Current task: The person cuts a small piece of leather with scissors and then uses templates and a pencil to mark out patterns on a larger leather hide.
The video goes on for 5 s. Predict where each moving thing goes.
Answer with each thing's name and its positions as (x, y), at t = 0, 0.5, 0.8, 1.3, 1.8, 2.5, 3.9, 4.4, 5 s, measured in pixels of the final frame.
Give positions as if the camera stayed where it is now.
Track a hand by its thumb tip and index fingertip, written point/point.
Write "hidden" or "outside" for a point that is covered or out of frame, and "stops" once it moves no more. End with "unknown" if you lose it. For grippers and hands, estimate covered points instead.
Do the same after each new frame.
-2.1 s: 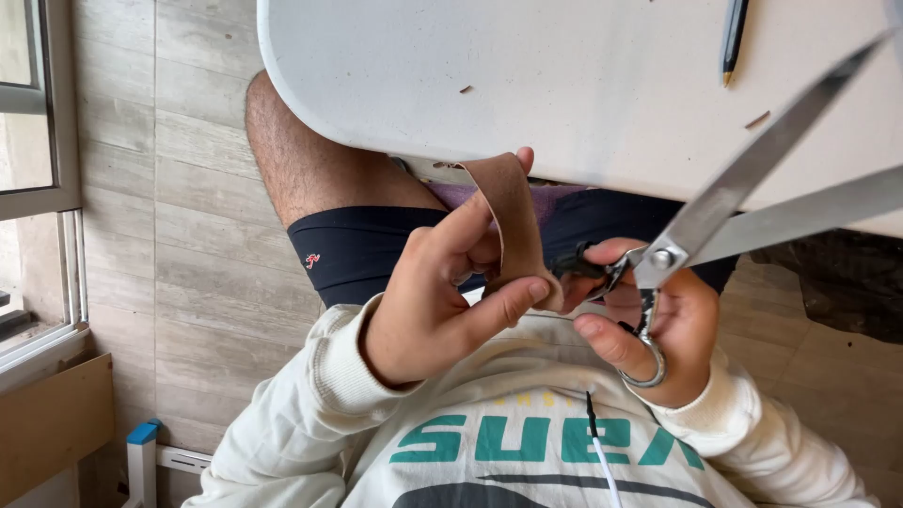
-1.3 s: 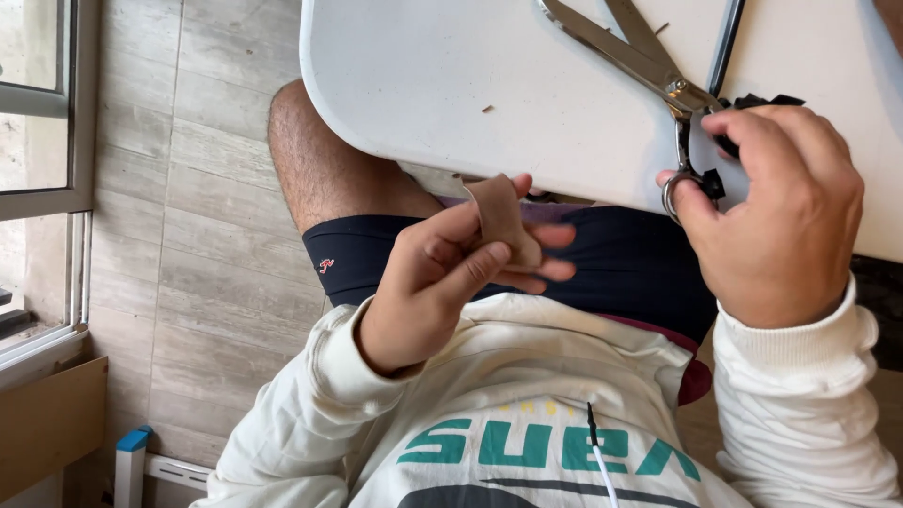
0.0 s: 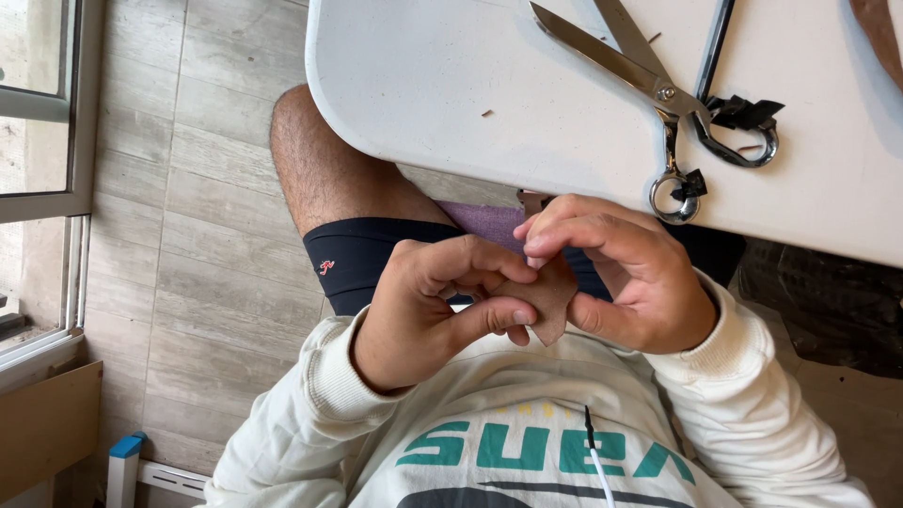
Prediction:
large silver tailor scissors: (669, 96) (669, 96) (669, 96) (669, 96) (669, 96) (669, 96) (664, 107) (752, 199) (781, 158)
long brown leather strap: (547, 294) (534, 272) (526, 264) (537, 280) (551, 282) (547, 275) (539, 223) (579, 249) (584, 238)
left hand: (531, 320)/(530, 282) (505, 279)/(508, 225) (501, 265)/(498, 224) (517, 315)/(530, 351) (538, 322)/(546, 357) (507, 310)/(481, 287) (546, 247)/(527, 207) (574, 272)/(525, 225) (582, 260)/(559, 268)
right hand: (571, 312)/(536, 252) (552, 308)/(545, 256) (546, 284)/(546, 248) (536, 254)/(546, 256) (558, 260)/(560, 249) (582, 273)/(588, 251) (679, 202)/(721, 106) (626, 281)/(671, 206) (622, 225)/(685, 174)

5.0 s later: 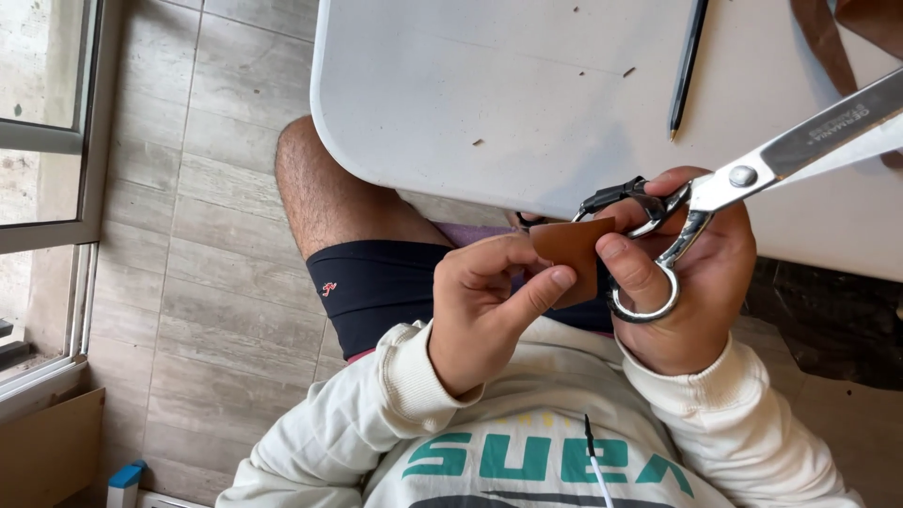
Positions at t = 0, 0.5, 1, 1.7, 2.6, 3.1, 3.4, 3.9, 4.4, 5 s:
large silver tailor scissors: (739, 178) (572, 299) (576, 298) (574, 304) (573, 308) (574, 314) (574, 314) (574, 320) stops
long brown leather strap: (571, 253) (546, 236) (550, 241) (544, 246) (550, 249) (553, 252) (549, 252) (560, 264) (565, 271) (565, 275)
left hand: (570, 273)/(549, 281) (541, 256)/(520, 271) (548, 257)/(517, 277) (548, 261)/(515, 285) (552, 246)/(539, 263) (548, 252)/(532, 277) (550, 252)/(528, 276) (550, 238)/(548, 262) (546, 248)/(544, 285) (544, 248)/(546, 288)
right hand: (606, 240)/(662, 192) (557, 370)/(551, 316) (550, 348)/(559, 334) (553, 339)/(552, 322) (553, 342)/(559, 334) (557, 339)/(567, 343) (556, 339)/(561, 336) (553, 338)/(560, 341) (554, 348)/(550, 338) (557, 350)/(557, 345)

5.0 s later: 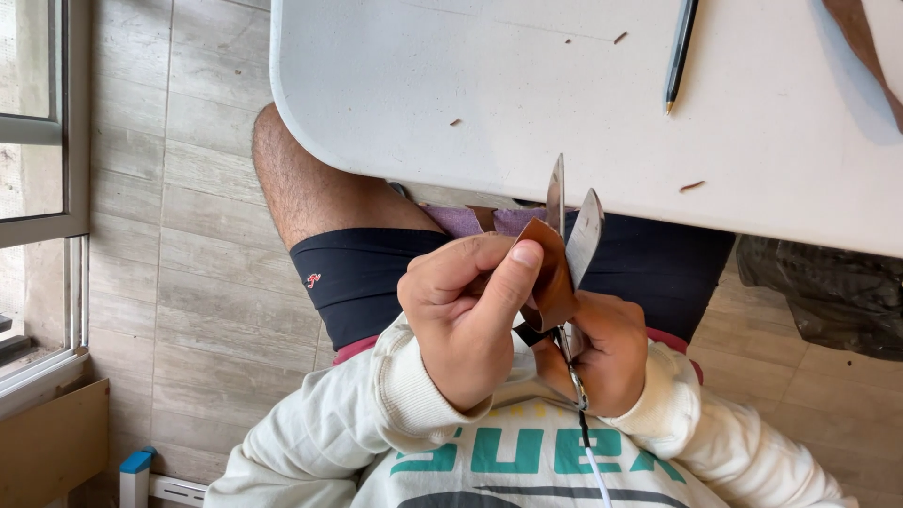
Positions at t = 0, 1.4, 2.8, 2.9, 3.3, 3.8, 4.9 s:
large silver tailor scissors: (566, 322) (729, 201) (661, 227) (626, 247) (568, 295) (562, 299) (554, 302)
long brown leather strap: (552, 271) (569, 251) (544, 254) (540, 248) (545, 251) (543, 249) (539, 247)
left hand: (528, 243)/(532, 285) (508, 284)/(546, 265) (548, 264)/(537, 270) (544, 258)/(537, 262) (547, 250)/(540, 261) (544, 248)/(537, 263) (538, 244)/(534, 263)
right hand: (549, 343)/(550, 339) (606, 260)/(636, 214) (582, 282)/(600, 228) (575, 308)/(579, 240) (533, 347)/(541, 330) (523, 336)/(540, 332) (527, 335)/(543, 336)

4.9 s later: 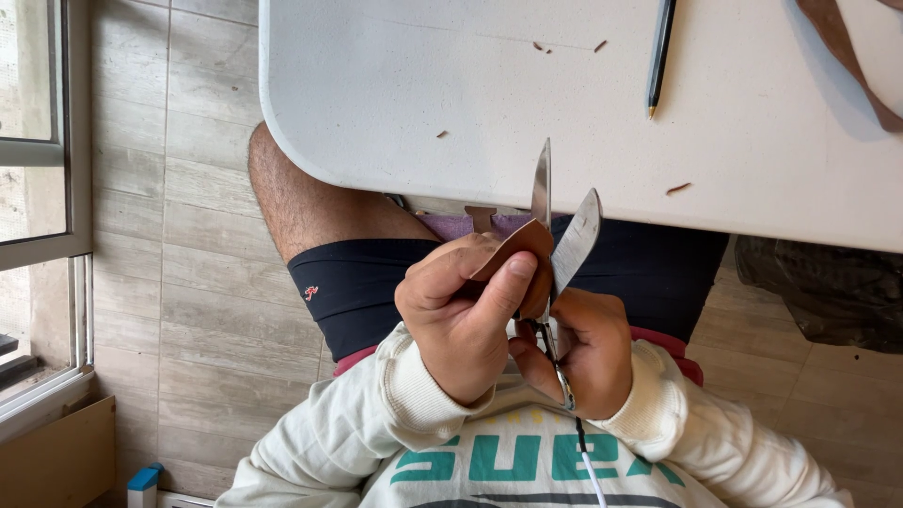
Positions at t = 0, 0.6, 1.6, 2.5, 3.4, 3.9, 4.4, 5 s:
large silver tailor scissors: (547, 308) (546, 312) (540, 302) (535, 294) (534, 296) (536, 300) (540, 300) (638, 273)
long brown leather strap: (526, 254) (526, 255) (500, 246) (484, 255) (483, 258) (481, 261) (474, 264) (541, 266)
left hand: (525, 252)/(522, 271) (524, 255)/(518, 275) (511, 241)/(508, 244) (499, 243)/(496, 252) (497, 247)/(491, 255) (495, 252)/(489, 256) (488, 253)/(479, 256) (542, 259)/(537, 256)
right hand: (521, 341)/(537, 341) (512, 339)/(545, 340) (519, 342)/(531, 345) (520, 332)/(530, 332) (519, 333)/(524, 328) (522, 335)/(517, 319) (522, 331)/(525, 321) (546, 308)/(580, 252)

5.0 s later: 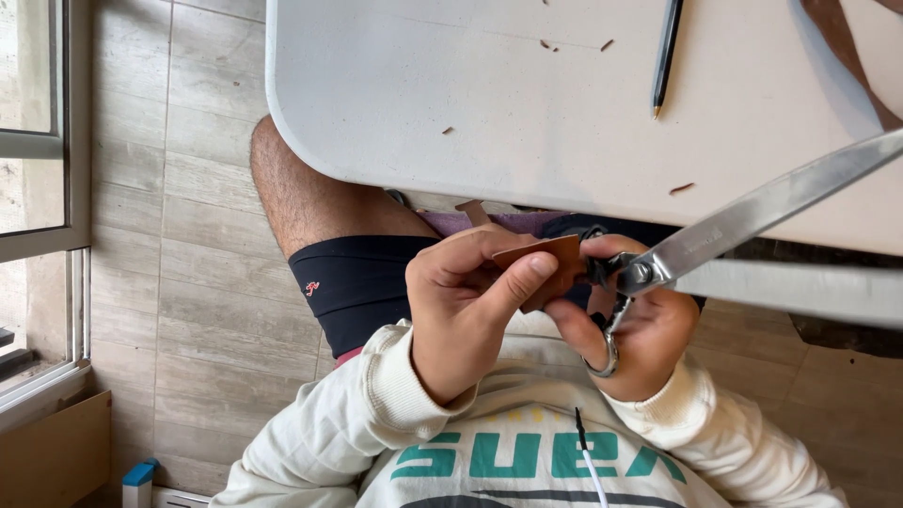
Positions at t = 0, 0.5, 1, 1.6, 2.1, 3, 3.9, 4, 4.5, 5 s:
large silver tailor scissors: (642, 272) (648, 260) (685, 254) (739, 190) outside outside (605, 220) (605, 224) (614, 227) (620, 231)
long brown leather strap: (546, 264) (540, 258) (562, 270) (566, 282) (471, 121) (482, 3) (486, 36) (487, 40) (491, 44) (505, 14)
left hand: (548, 256)/(543, 254) (436, 274)/(548, 265) (546, 283)/(558, 273) (530, 298)/(532, 274) (258, 76)/(245, 31) (435, 179)/(467, 135) (490, 221)/(501, 160) (493, 226)/(505, 163) (497, 229)/(511, 166) (479, 231)/(480, 163)
right hand: (550, 306)/(584, 251) (553, 294)/(588, 251) (582, 289)/(614, 242) (623, 265)/(652, 210) (797, 208)/(835, 172) outside (547, 278)/(559, 226) (543, 276)/(558, 227) (553, 277)/(567, 234) (579, 282)/(634, 217)

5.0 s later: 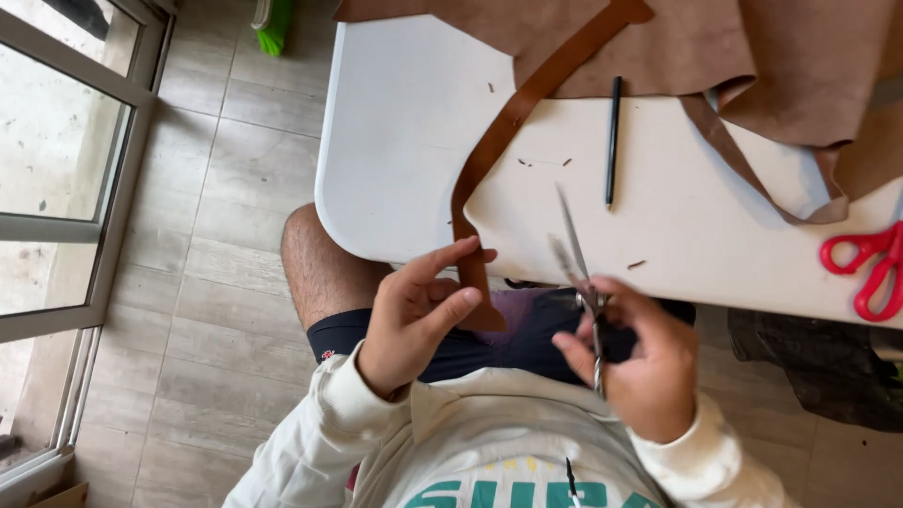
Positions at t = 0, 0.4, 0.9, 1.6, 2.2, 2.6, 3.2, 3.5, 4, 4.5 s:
large silver tailor scissors: (587, 294) (735, 119) (728, 111) stops
long brown leather strap: (491, 144) (504, 127) (507, 129) (560, 142) (455, 317) (447, 249) (463, 245) (469, 246) (477, 246) (477, 242)
left hand: (476, 293)/(476, 242) (459, 285)/(452, 230) (457, 279)/(460, 235) (487, 317)/(528, 281) (440, 230)/(417, 294) (473, 261)/(452, 301) (474, 267)/(470, 280) (471, 259)/(477, 267) (480, 264)/(485, 270) (481, 265)/(485, 276)
right hand: (560, 338)/(596, 282) (730, 181)/(763, 131) (528, 121)/(511, 111) (486, 221)/(491, 214) (479, 391)/(462, 426) (472, 286)/(499, 269) (491, 285)/(502, 275) (478, 286)/(500, 260) (492, 277)/(499, 280) (492, 278)/(497, 284)

